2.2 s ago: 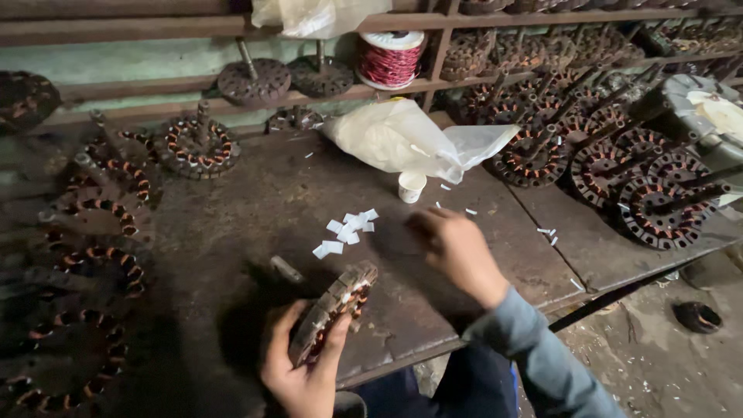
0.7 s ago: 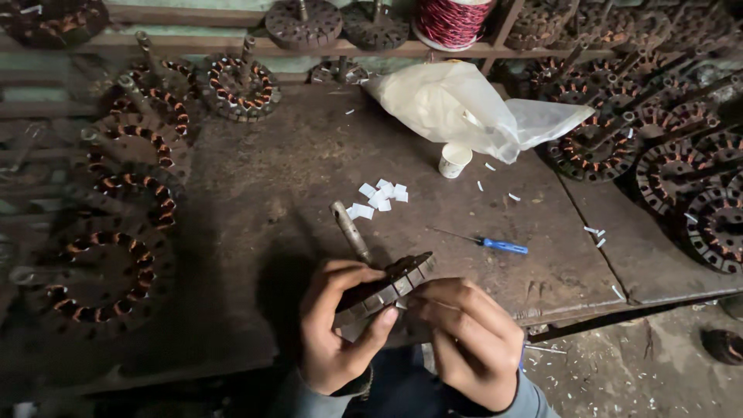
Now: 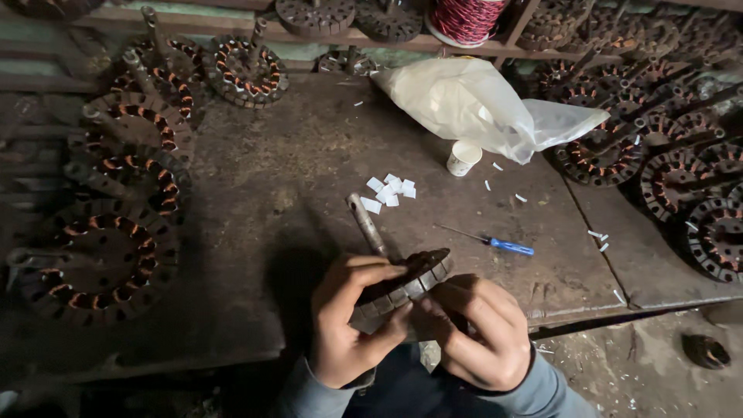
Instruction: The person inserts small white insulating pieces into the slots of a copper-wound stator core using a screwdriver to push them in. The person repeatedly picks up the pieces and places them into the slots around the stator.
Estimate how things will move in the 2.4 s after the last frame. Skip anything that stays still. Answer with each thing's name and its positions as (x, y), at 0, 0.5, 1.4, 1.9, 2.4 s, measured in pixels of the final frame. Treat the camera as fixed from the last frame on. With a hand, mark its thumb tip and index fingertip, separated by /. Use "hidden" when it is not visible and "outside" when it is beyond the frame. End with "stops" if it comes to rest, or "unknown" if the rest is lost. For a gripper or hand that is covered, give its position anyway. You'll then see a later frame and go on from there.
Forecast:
left hand: (406, 306)/(393, 268) (413, 302)/(403, 265) (427, 313)/(413, 269) (418, 298)/(407, 263) (433, 328)/(411, 275)
right hand: (429, 345)/(432, 309) (455, 318)/(448, 296) (443, 338)/(450, 309) (461, 323)/(445, 296) (454, 318)/(471, 309)

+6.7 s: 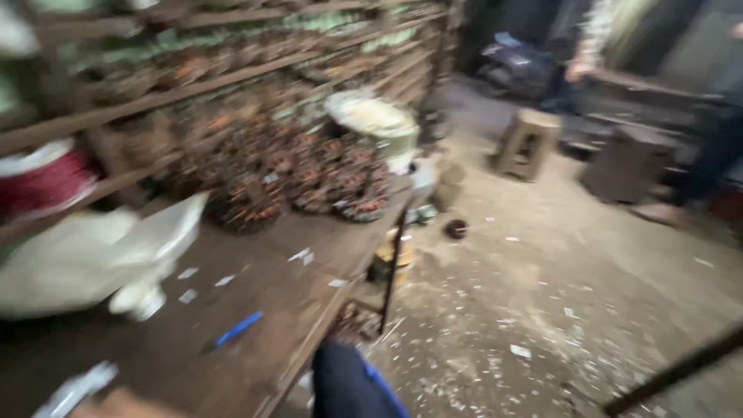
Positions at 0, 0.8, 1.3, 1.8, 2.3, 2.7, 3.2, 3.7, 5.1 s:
blue-handled screwdriver: (218, 341) (227, 352) (232, 360) outside outside outside outside outside hidden
left hand: (156, 373)/(114, 362) outside outside outside outside outside outside outside outside
right hand: outside (197, 376)/(166, 354) (249, 372)/(231, 355) outside outside outside outside outside outside

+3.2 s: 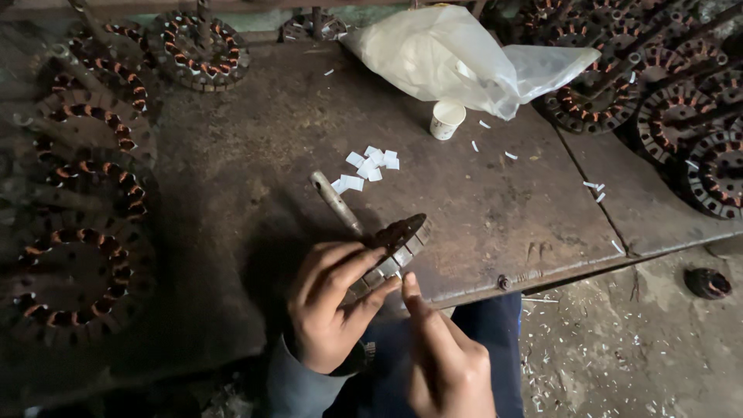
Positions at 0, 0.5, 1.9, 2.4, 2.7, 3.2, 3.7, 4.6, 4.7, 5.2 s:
copper-wound stator with shaft: (387, 259) (387, 256) (413, 280) (409, 281) (389, 271) (368, 267) (356, 244) (417, 259) (413, 255) (409, 253)
blue-handled screwdriver: (415, 291) (417, 282) hidden (462, 306) (453, 309) (438, 313) (461, 332) (525, 315) (537, 323) (509, 275)
left hand: (394, 279)/(372, 248) (395, 273)/(375, 244) (432, 309)/(429, 289) (424, 315)/(406, 290) (399, 298)/(373, 267) (379, 279)/(350, 251) (360, 258)/(327, 227) (423, 284)/(418, 243) (422, 276)/(414, 236) (418, 275)/(407, 232)
right hand: (429, 337)/(413, 279) (437, 323)/(420, 276) (476, 346)/(476, 340) (481, 337)/(465, 313) (463, 321)/(438, 298) (453, 330)/(441, 307) (459, 339)/(456, 318) (535, 336)/(571, 326) (562, 336)/(590, 320) (530, 294)/(565, 276)

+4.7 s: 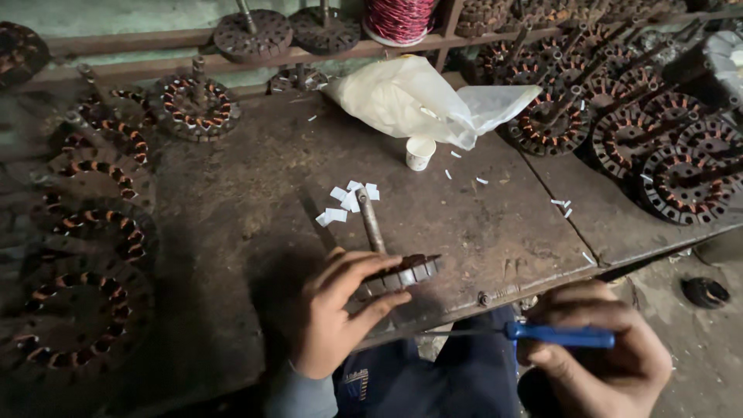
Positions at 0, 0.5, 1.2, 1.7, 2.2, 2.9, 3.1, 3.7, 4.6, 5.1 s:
copper-wound stator with shaft: (392, 276) (390, 275) (389, 273) (386, 274) (386, 275) (373, 277) (364, 284) (338, 271) (335, 272) hidden
blue-handled screwdriver: (509, 331) (477, 287) (461, 288) (492, 271) (489, 272) (382, 345) (373, 368) (426, 200) hidden hidden
left hand: (403, 296)/(392, 259) (399, 296)/(386, 256) (399, 290)/(384, 256) (392, 290)/(380, 258) (393, 293)/(381, 260) (381, 289)/(370, 256) (371, 295)/(354, 265) (335, 292)/(311, 268) (327, 293)/(301, 273) unknown
right hand: (530, 341)/(554, 324) (497, 303)/(524, 284) (491, 296)/(523, 283) (525, 277)/(564, 265) (522, 272)/(562, 259) (397, 367)/(372, 328) (388, 375)/(374, 353) (430, 215)/(426, 196) (404, 183)/(408, 163) (509, 245)/(513, 241)

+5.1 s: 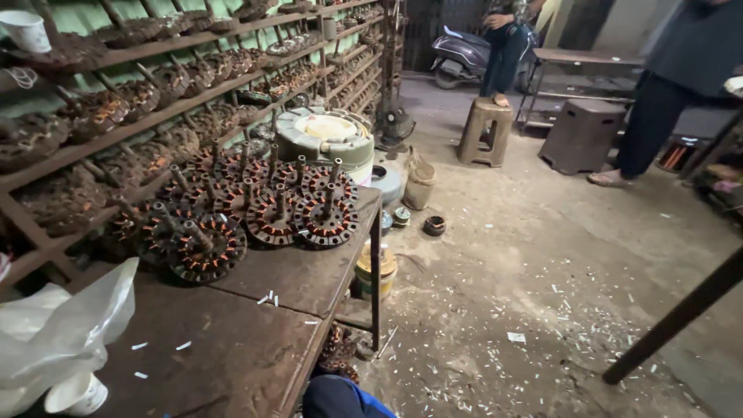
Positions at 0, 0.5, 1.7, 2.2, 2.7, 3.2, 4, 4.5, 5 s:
right hand: (207, 417)/(211, 407) outside outside outside outside outside outside outside outside

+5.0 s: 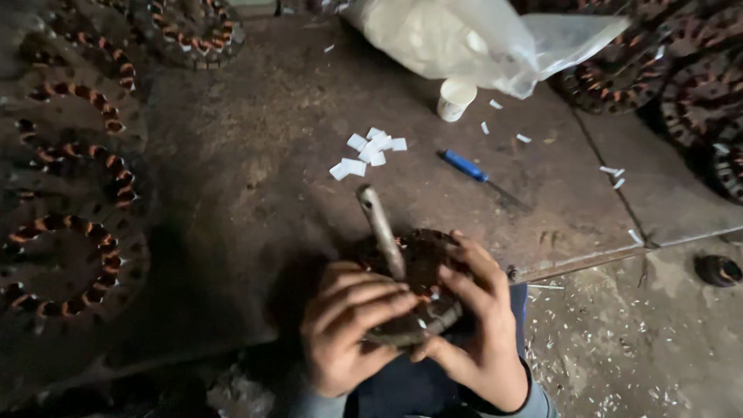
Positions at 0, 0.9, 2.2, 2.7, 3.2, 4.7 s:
copper-wound stator with shaft: (412, 288) (411, 293) (410, 237) (408, 225) (414, 236) (428, 245)
blue-handled screwdriver: (484, 179) (484, 179) (484, 179) (479, 182) (595, 308) (570, 346)
left hand: (416, 330)/(405, 291) (434, 343)/(416, 302) (404, 258)/(384, 220) (408, 249)/(387, 208) (416, 263)/(398, 220) (403, 280)/(406, 236)
right hand: (409, 349)/(451, 268) (420, 347)/(459, 287) (434, 252)/(448, 208) (487, 204)/(490, 181) (554, 295)/(616, 265) (523, 354)/(534, 326)

